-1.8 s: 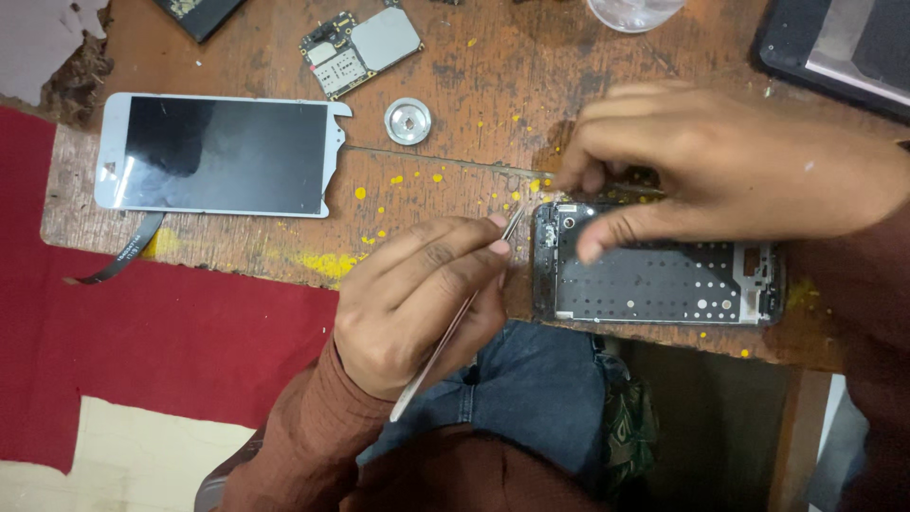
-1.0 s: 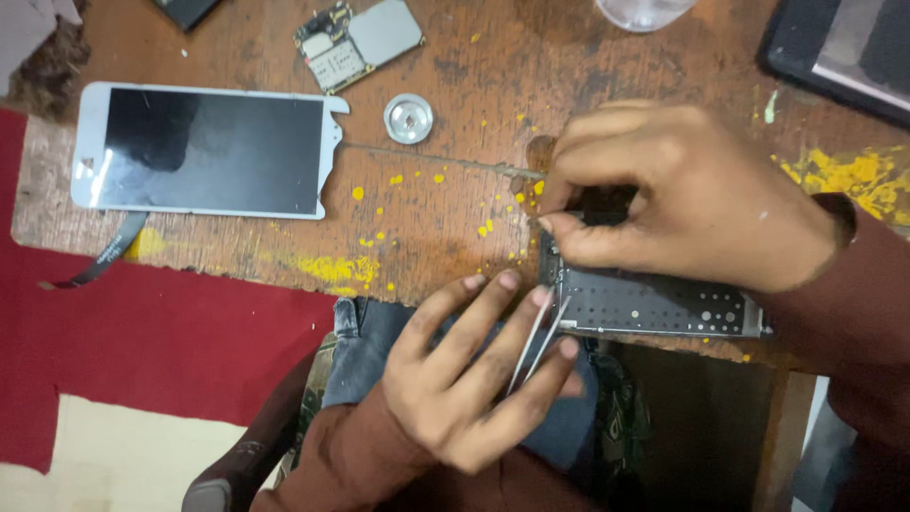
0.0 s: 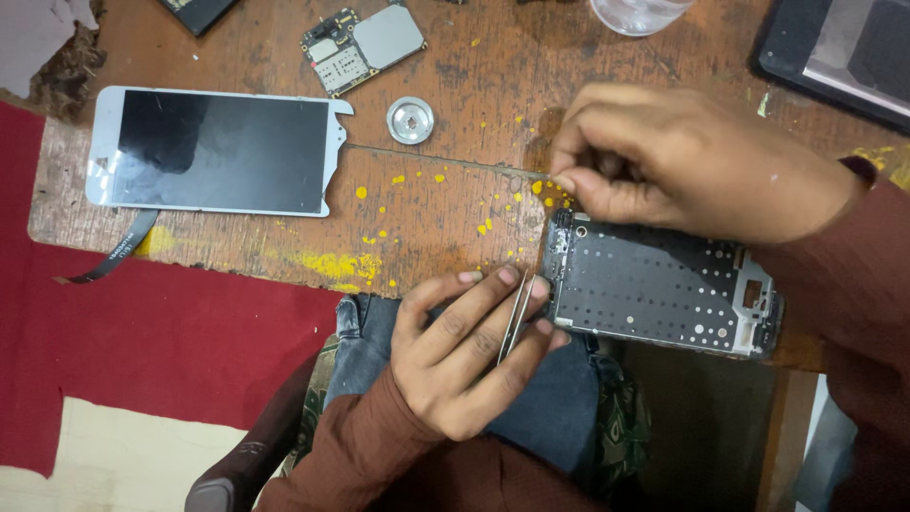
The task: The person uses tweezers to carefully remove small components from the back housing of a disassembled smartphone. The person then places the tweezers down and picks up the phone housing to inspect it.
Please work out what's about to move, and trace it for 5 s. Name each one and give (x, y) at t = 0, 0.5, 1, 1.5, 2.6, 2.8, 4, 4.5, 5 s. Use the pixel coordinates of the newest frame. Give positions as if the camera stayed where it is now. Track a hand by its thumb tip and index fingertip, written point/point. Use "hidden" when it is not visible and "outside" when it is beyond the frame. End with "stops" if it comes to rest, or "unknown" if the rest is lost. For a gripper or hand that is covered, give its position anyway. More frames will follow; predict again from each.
metal tweezers: (515, 321) (510, 321) (512, 320) (511, 324) (510, 319) (510, 319) (510, 319) (459, 344) (448, 316)
left hand: (555, 328)/(535, 332) (553, 328)/(532, 332) (552, 327)/(532, 331) (554, 327)/(532, 333) (551, 326)/(531, 330) (551, 326)/(530, 333) (557, 328)/(537, 329) (503, 310)/(497, 283) (493, 303)/(471, 282)
right hand: (562, 200)/(565, 174) (570, 133)/(565, 107) (593, 221)/(575, 192) (577, 225)/(584, 193) (595, 243)/(571, 215) (597, 248)/(564, 221) (595, 251)/(582, 220) (594, 265)/(565, 210) (581, 247)/(572, 215)

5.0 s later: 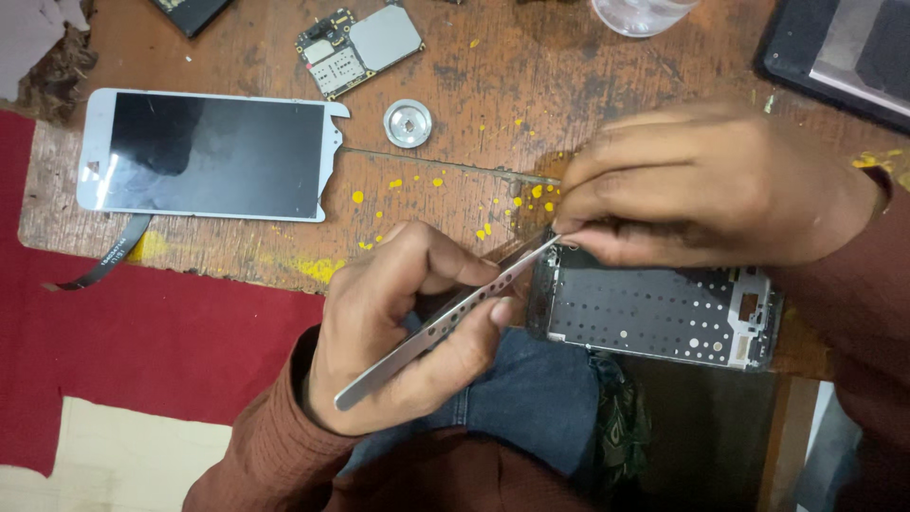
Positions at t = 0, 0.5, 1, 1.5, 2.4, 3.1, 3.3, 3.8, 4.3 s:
metal tweezers: (446, 321) (469, 353) (479, 354) (471, 350) (474, 348) (471, 334) (475, 330) (464, 367) (479, 353)
left hand: (492, 308)/(470, 286) (505, 336)/(502, 305) (508, 333)/(512, 285) (504, 331)/(504, 284) (497, 310)/(497, 289) (503, 311)/(484, 270) (501, 316)/(486, 273) (493, 346)/(490, 301) (507, 328)/(510, 289)
right hand: (581, 251)/(572, 218) (591, 233)/(582, 150) (603, 285)/(586, 219) (604, 284)/(591, 218) (597, 292)/(587, 222) (567, 232)/(551, 202) (565, 207)/(561, 181) (592, 125)/(608, 93) (616, 274)/(585, 196)

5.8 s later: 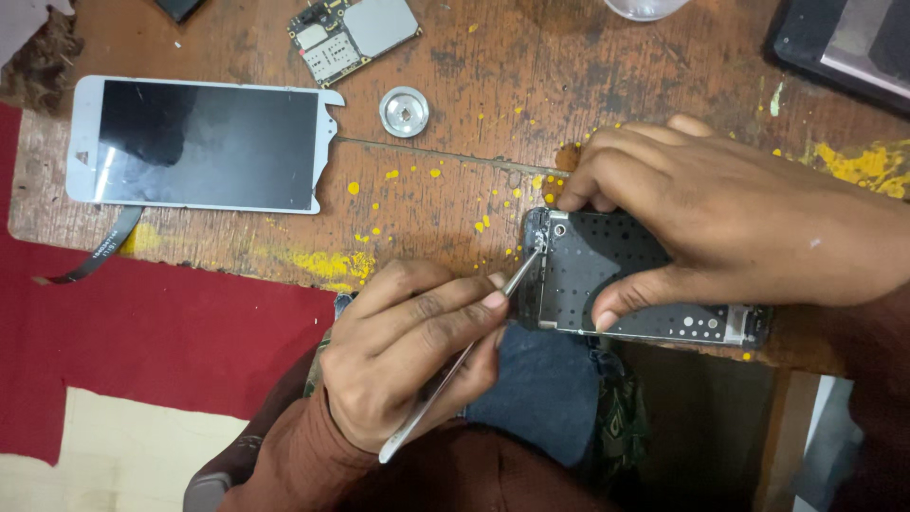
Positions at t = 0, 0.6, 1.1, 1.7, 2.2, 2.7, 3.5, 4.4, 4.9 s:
metal tweezers: (462, 357) (454, 356) (471, 349) (456, 335) (444, 329) (450, 330) stops
black perforated phone housing: (646, 279) (647, 277) (648, 261) (644, 252) (646, 254) (645, 254) (646, 251) stops
left hand: (492, 315)/(495, 292) (492, 318)/(498, 288) (500, 307)/(506, 283) (502, 306)/(495, 291) (499, 310)/(478, 296) (496, 304)/(484, 288) (507, 313)/(491, 295) (497, 300)/(482, 288) (501, 296)/(487, 288)
right hand: (611, 329)/(579, 208) (618, 328)/(577, 214) (614, 318)/(576, 209) (597, 356)/(560, 195) (593, 351)/(569, 194) (599, 346)/(578, 195) (599, 344)/(575, 194) (591, 335)/(579, 184) (590, 336)/(577, 184)

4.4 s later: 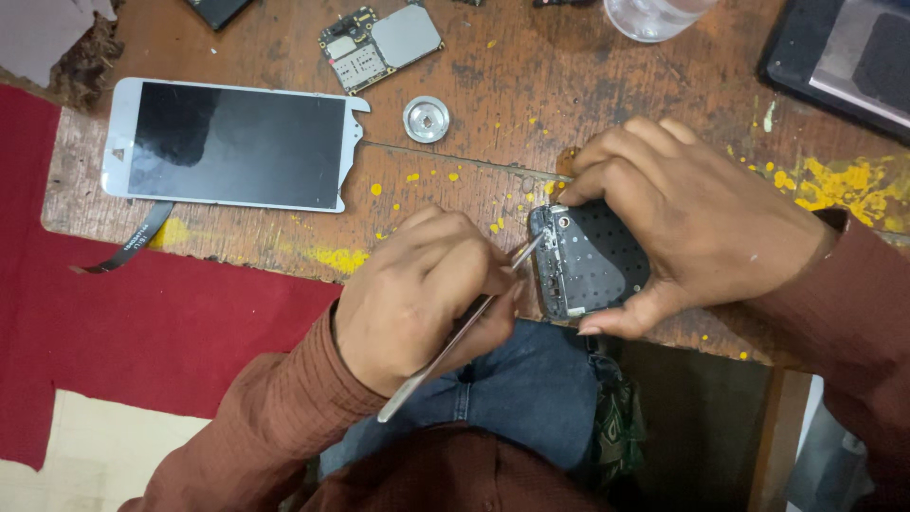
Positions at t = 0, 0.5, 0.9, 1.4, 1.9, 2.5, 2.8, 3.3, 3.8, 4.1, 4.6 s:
metal tweezers: (464, 327) (466, 330) (473, 321) (462, 331) (463, 332) (480, 334) (492, 325) (470, 326) (478, 323) (491, 325) (481, 320)
left hand: (506, 302)/(493, 289) (509, 298)/(498, 289) (510, 290)/(491, 279) (506, 301)/(494, 292) (505, 298)/(497, 285) (521, 293)/(498, 285) (524, 286)/(501, 285) (518, 291)/(496, 283) (517, 287)/(499, 272) (526, 285)/(512, 274) (521, 273)/(507, 271)
right hand: (593, 339)/(584, 193) (592, 340)/(581, 193) (594, 339)/(580, 194) (591, 341)/(582, 191) (590, 343)/(581, 192) (592, 338)/(581, 190) (588, 324)/(584, 182) (582, 326)/(585, 183) (577, 328)/(578, 182) (584, 321)/(577, 185) (571, 315)/(581, 182)

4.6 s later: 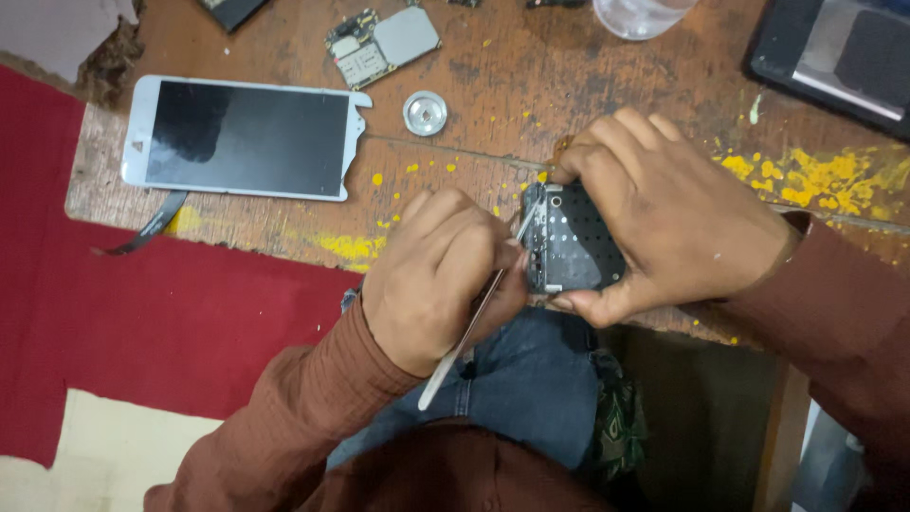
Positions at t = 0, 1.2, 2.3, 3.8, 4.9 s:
right hand: (569, 308)/(577, 177) (558, 318)/(573, 183) stops

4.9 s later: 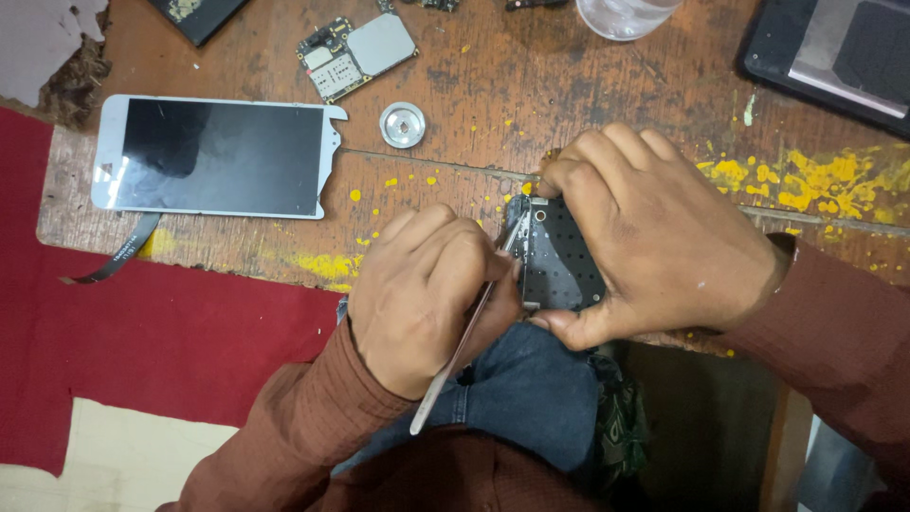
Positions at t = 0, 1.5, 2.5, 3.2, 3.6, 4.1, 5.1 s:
metal tweezers: (471, 324) (471, 319) (367, 295) (412, 369) (428, 363) (452, 331) (481, 342)
left hand: (505, 270)/(487, 272) (507, 262)/(485, 259) (412, 262)/(391, 260) (464, 334)/(425, 327) (479, 324)/(444, 305) (497, 260)/(475, 257) (508, 272)/(494, 260)
right hand: (545, 328)/(561, 188) (545, 330)/(564, 188) (496, 132)/(528, 109) (491, 104)/(489, 95) (503, 109)/(481, 102) (521, 115)/(509, 99) (555, 277)/(570, 207)

